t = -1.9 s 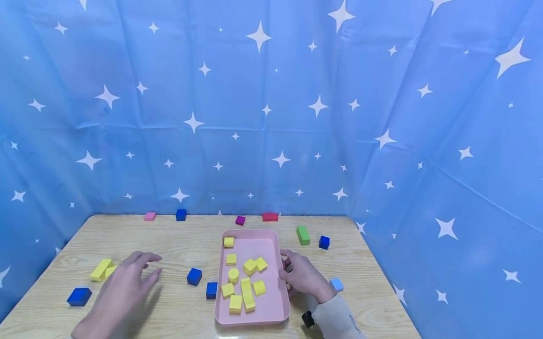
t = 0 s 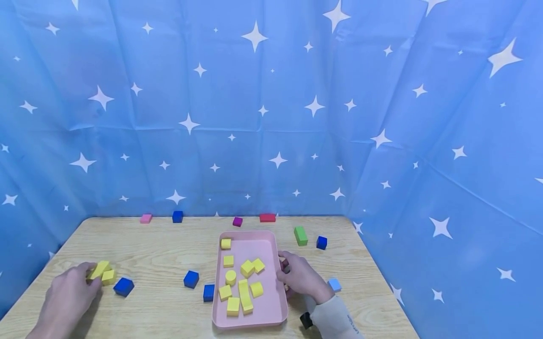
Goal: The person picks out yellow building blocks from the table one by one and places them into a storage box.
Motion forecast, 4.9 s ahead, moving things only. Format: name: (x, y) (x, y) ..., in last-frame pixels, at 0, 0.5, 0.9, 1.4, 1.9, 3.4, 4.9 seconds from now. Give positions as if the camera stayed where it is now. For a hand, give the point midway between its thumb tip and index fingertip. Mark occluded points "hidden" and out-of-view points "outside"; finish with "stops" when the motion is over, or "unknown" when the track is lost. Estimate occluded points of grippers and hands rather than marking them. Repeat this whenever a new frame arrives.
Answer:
long yellow rectangular block: (99, 270) (111, 262) (135, 257) (170, 254) (200, 253) (240, 256) (241, 263)
left hand: (99, 277) (112, 266) (138, 259) (174, 257) (206, 255) (248, 256) (193, 254)

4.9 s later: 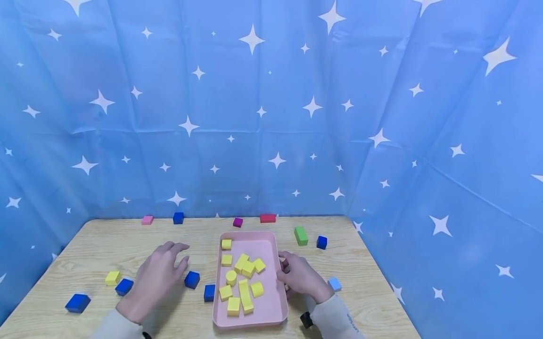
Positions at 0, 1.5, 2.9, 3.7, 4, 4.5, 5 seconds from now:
small yellow cube block: (113, 278) (113, 276) (136, 263) (186, 265) (205, 270) (228, 276) (250, 289)
left hand: (194, 254) (124, 276) (145, 263) (198, 267) (215, 273) (240, 282) (262, 294)

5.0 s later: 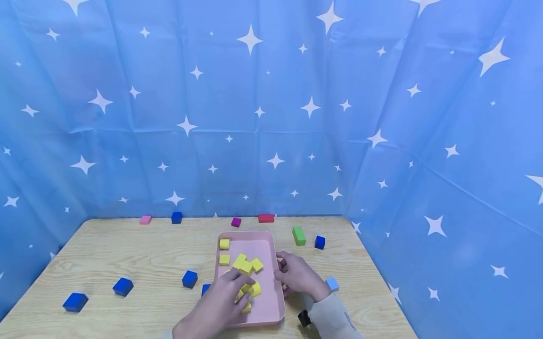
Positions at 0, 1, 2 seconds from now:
small yellow cube block: (247, 288) (262, 297) (261, 304)
left hand: (260, 293) (275, 302) (259, 298)

